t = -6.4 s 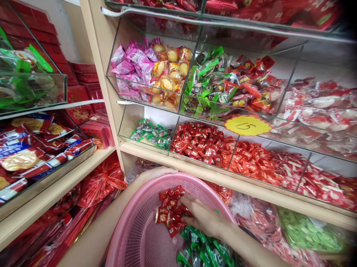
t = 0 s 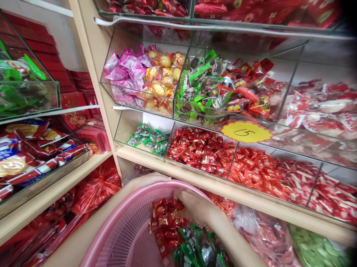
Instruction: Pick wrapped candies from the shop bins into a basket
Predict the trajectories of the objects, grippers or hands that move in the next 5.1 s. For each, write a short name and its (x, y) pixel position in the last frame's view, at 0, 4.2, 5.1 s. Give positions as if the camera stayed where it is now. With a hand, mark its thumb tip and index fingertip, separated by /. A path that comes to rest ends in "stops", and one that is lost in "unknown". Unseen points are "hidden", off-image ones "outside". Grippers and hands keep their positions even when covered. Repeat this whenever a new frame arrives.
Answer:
pink plastic basket: (156, 234) (163, 226) (162, 230)
right hand: (181, 214)/(174, 205) (183, 161)/(181, 155) (183, 155)/(182, 151)

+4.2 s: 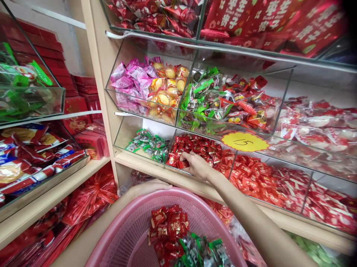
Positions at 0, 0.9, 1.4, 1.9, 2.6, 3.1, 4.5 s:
pink plastic basket: (165, 237) (163, 242) (157, 246) (156, 248) (158, 248) (156, 249) (156, 250)
left hand: (171, 188)/(176, 190) (171, 189)/(177, 189) (169, 179)/(172, 195) stops
right hand: (183, 168)/(182, 162) (184, 162)/(184, 158) (173, 206)/(169, 206) (167, 211)/(165, 206) (157, 226)/(158, 214) (160, 228)/(166, 214) (157, 224)/(158, 220)

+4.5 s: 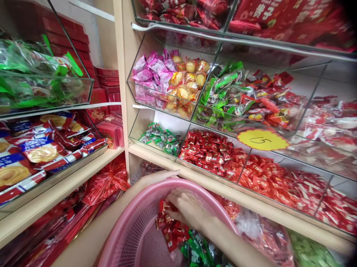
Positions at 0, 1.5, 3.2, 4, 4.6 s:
pink plastic basket: (168, 232) (176, 214) (172, 226) (174, 228) (176, 220)
red wrapped candy: hidden hidden hidden (200, 204) (201, 214)
right hand: (169, 210)/(169, 207) (196, 151)/(190, 148) unknown

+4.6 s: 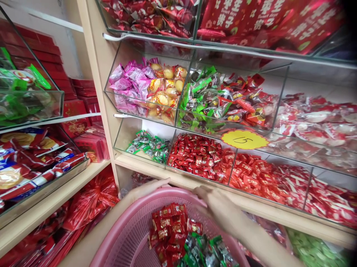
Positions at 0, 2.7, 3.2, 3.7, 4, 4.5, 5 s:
pink plastic basket: (167, 237) hidden (170, 232) (170, 230) (171, 228) (171, 226) (171, 229)
right hand: (198, 203)/(194, 198) (202, 222)/(188, 214) (200, 156)/(204, 159) (202, 157)/(201, 154) (201, 165)/(198, 162) (199, 161)/(198, 158) (199, 166)/(197, 161)

